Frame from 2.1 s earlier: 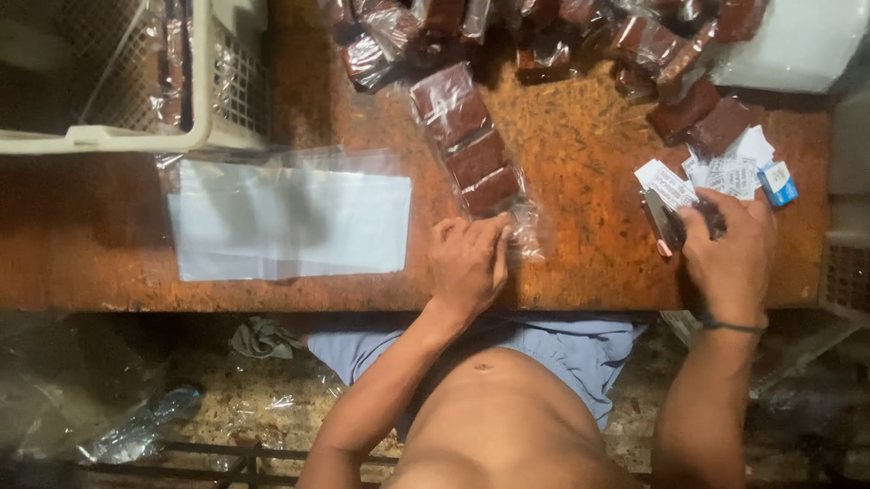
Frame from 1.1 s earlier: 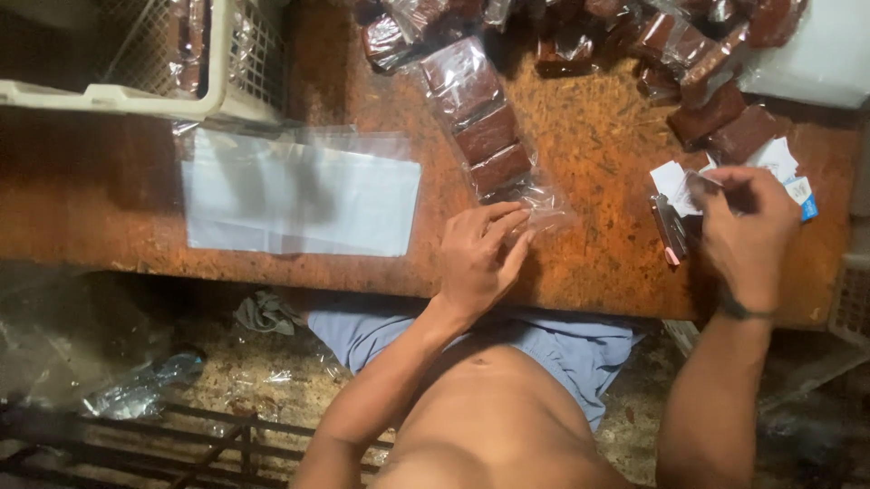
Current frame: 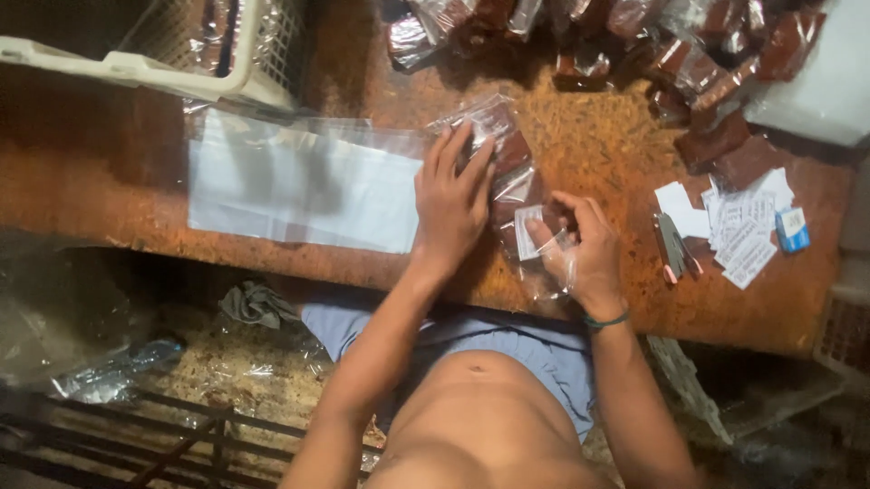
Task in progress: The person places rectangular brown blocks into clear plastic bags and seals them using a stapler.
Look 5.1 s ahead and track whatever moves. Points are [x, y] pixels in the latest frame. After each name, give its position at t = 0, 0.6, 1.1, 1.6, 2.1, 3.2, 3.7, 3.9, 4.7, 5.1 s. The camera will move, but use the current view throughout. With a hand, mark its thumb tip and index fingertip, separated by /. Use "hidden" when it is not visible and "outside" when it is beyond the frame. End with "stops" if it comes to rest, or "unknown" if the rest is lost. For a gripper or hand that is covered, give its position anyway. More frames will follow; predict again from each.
clear plastic bag filled with brown blocks: [508, 190] [509, 188] [502, 174] [493, 126] [496, 138] [495, 148] [503, 146] [503, 144] [500, 148] [495, 153]
white printed paper label: [531, 232] [511, 193] [511, 171] [499, 122] [498, 114] [499, 121] [507, 122] [509, 120] [504, 125] [497, 126]
wrapped brown block: hidden hidden hidden hidden hidden [561, 281] [548, 231] [544, 221] [537, 219] [509, 223]
left hand: [491, 166]/[493, 141] [502, 168]/[496, 136] [560, 290]/[558, 250] [541, 221]/[526, 194] [499, 178]/[502, 141] [505, 269]/[483, 229] [516, 269]/[498, 257] [528, 259]/[514, 262] [514, 274]/[503, 270] [497, 277]/[485, 283]
right hand: [530, 223]/[552, 197] [514, 225]/[543, 195] [551, 255]/[544, 195] [567, 96]/[584, 56] [618, 23]/outside [573, 289]/[564, 262] [558, 252]/[558, 221] [549, 253]/[551, 226] [543, 248]/[550, 236] [519, 265]/[513, 256]

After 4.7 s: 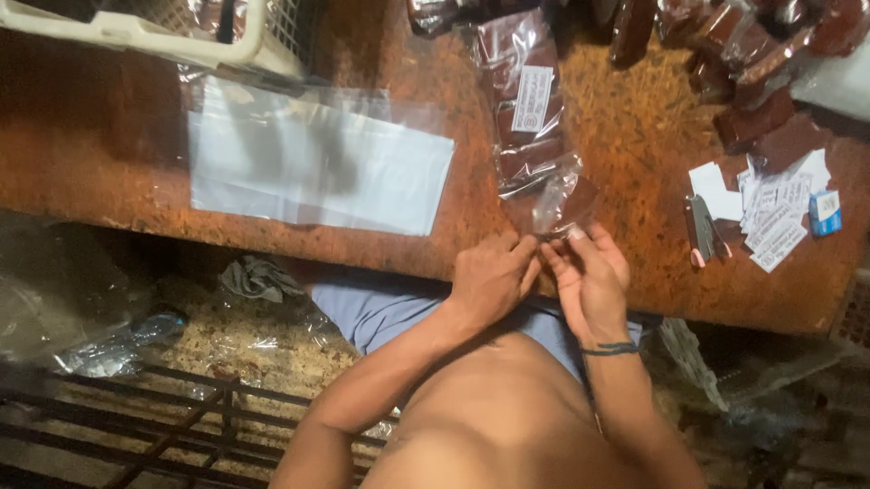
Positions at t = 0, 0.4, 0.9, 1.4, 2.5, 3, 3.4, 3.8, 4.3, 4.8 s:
clear plastic bag filled with brown blocks: [527, 125] [523, 131] [523, 127] [562, 120] [639, 220] [599, 233] [613, 231] [618, 208] [635, 214] [645, 219]
white printed paper label: [533, 99] [527, 101] [529, 101] [547, 80] hidden hidden hidden hidden hidden hidden
wrapped brown block: [563, 201] [535, 206] [536, 195] [598, 186] hidden hidden hidden hidden hidden hidden
left hand: [539, 260]/[527, 255] [522, 264]/[509, 270] [547, 259]/[550, 250] [575, 255]/[583, 242] [627, 240]/[643, 167] [620, 218]/[631, 209] [629, 221]/[648, 201] [637, 197]/[640, 188] [678, 183]/[671, 96] [641, 178]/[654, 183]
right hand: [569, 232]/[575, 219] [545, 250]/[538, 241] [539, 210]/[576, 150] [642, 159]/[640, 147] [622, 238]/[658, 174] [618, 254]/[655, 210] [671, 224]/[673, 197] [661, 180]/[659, 179] [657, 208]/[658, 189] [662, 180]/[690, 155]

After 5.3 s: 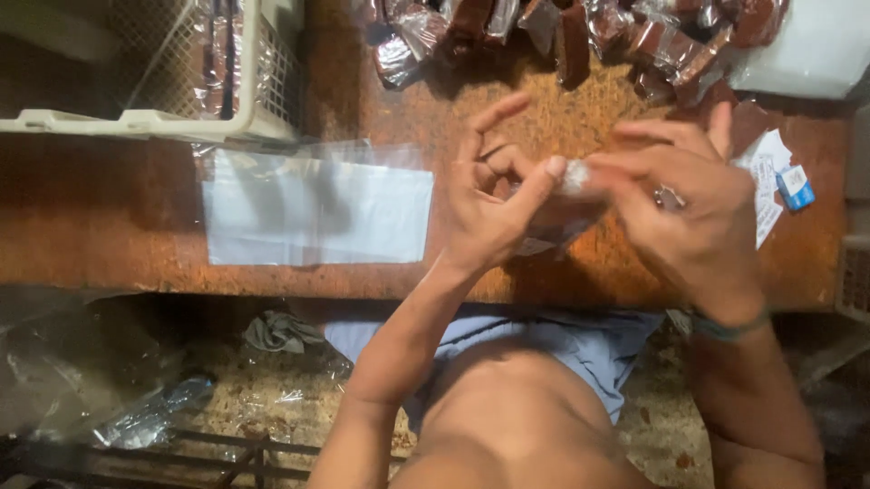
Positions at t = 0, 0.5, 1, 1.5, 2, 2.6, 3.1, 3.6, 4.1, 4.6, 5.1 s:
clear plastic bag filled with brown blocks: [564, 204] [591, 201] [612, 210] [587, 221] [568, 225] [305, 105] [170, 44] stops
metal stapler with pink tips: hidden hidden [756, 175] [671, 188] [652, 175] [656, 208] [657, 213] [662, 207] stops
clear plastic bag: hidden hidden hidden hidden hidden hidden hidden [323, 198] [437, 197] [439, 175] [412, 168]
left hand: [560, 164]/[530, 99] [568, 186]/[571, 190] [593, 192]/[592, 195] [602, 191]/[602, 192] [587, 184]/[587, 183] [170, 74]/[141, 65] unknown
right hand: [601, 180]/[603, 172] [654, 149]/[670, 140] [762, 180]/[762, 156] [624, 218]/[638, 182] [602, 191]/[631, 169] [640, 208]/[654, 205] [644, 211]/[665, 194] [656, 215]/[649, 209] [510, 208]/[503, 190] [508, 204]/[483, 175] [613, 24]/[618, 8]

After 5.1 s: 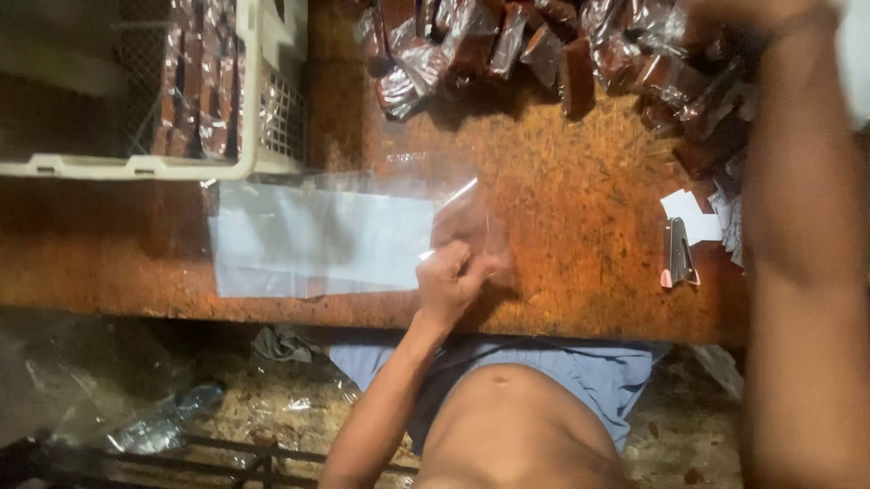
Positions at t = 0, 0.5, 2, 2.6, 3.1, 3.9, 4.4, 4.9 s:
clear plastic bag: [421, 211] [417, 214] [432, 202] [428, 205] [440, 197] [433, 204] [435, 193] [445, 201]
wrapped brown block: hidden [581, 44] [539, 249] [546, 271] [549, 259] [578, 294] [568, 246] [530, 285]
wrapped brown block: hidden hidden [580, 261] [578, 272] [587, 273] [579, 279] [584, 245] [537, 276]
left hand: [496, 264]/[466, 278] [481, 253]/[481, 254] [493, 303]/[513, 278] [494, 296]/[509, 275] [520, 284]/[531, 259] [493, 289]/[501, 267] [491, 284]/[515, 241] [504, 298]/[527, 246]
right hand: [624, 74]/[629, 57] [568, 51]/[597, 22] [582, 269]/[578, 246] [565, 279]/[547, 243] [587, 271]/[610, 251] [576, 307]/[576, 265] [573, 265]/[580, 216] [533, 278]/[513, 254]

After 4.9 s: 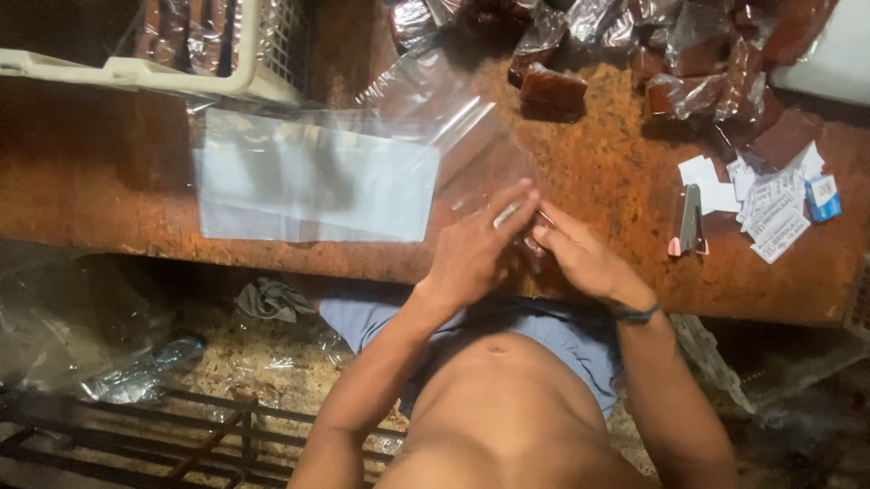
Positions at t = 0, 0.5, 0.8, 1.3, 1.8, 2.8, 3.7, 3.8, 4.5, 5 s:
clear plastic bag: [455, 139] [474, 135] [476, 133] [493, 133] [494, 136] [488, 123] [503, 133] [503, 133] [503, 133] [490, 139]
wrapped brown block: [536, 238] [517, 211] [511, 175] [502, 174] [506, 176] [493, 130] [502, 132] [502, 132] [502, 132] [495, 136]
wrapped brown block: [552, 95] [552, 95] [552, 95] [552, 95] [552, 95] [564, 85] [502, 189] [503, 188] [560, 214] [595, 203]
wrapped brown block: hidden hidden hidden hidden hidden hidden hidden hidden [573, 218] [606, 201]
left hand: [509, 249]/[540, 192] [505, 224]/[502, 194] [498, 222]/[495, 188] [489, 207]/[482, 153] [482, 210]/[455, 154] [478, 203]/[483, 151] [492, 207]/[490, 192] [492, 208]/[488, 198] [555, 244]/[550, 202] [510, 192]/[495, 163]
right hand: [540, 230]/[520, 204] [525, 205]/[542, 176] [526, 221]/[533, 224] [514, 193]/[511, 156] [490, 204]/[504, 152] [546, 126]/[573, 65] [662, 18]/outside outside [556, 231]/[580, 177] [589, 222]/[609, 180]

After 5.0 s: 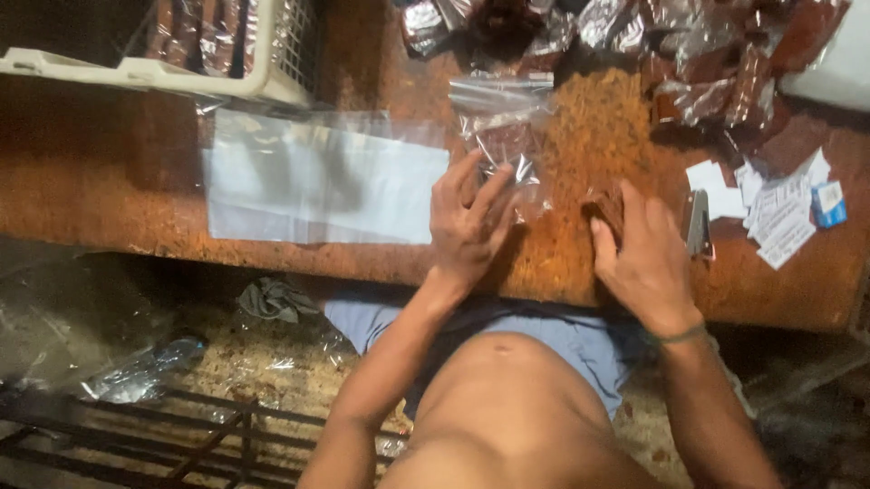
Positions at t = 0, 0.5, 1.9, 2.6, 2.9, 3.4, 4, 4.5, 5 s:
clear plastic bag: [503, 147] [500, 157] [501, 158] [501, 159] [504, 156] [522, 153] [521, 171] [526, 178] [540, 162]
wrapped brown block: [507, 144] [499, 148] [506, 156] [505, 157] [504, 153] [525, 162] [526, 167] [533, 156] [541, 145]
wrapped brown block: [604, 212] [581, 227] [538, 242] [542, 234] [530, 240] [560, 196] [543, 219] [543, 190] [545, 182]
wrapped brown block: [613, 211] [594, 239] [546, 245] [552, 237] [540, 242] hidden hidden hidden hidden
left hand: [519, 199]/[506, 171] [503, 225]/[489, 189] [519, 216]/[516, 209] [509, 211]/[514, 197] [500, 225]/[483, 188] [529, 233]/[526, 189] [517, 250]/[517, 203] [541, 142]/[529, 139] [530, 145]/[528, 109]
right hand: [596, 230]/[617, 190] [573, 265]/[593, 198] [540, 243]/[532, 208] [556, 236]/[551, 202] [544, 227]/[536, 200] [556, 211]/[577, 185] [539, 229]/[547, 198] [529, 207]/[554, 184] [536, 207]/[564, 160]

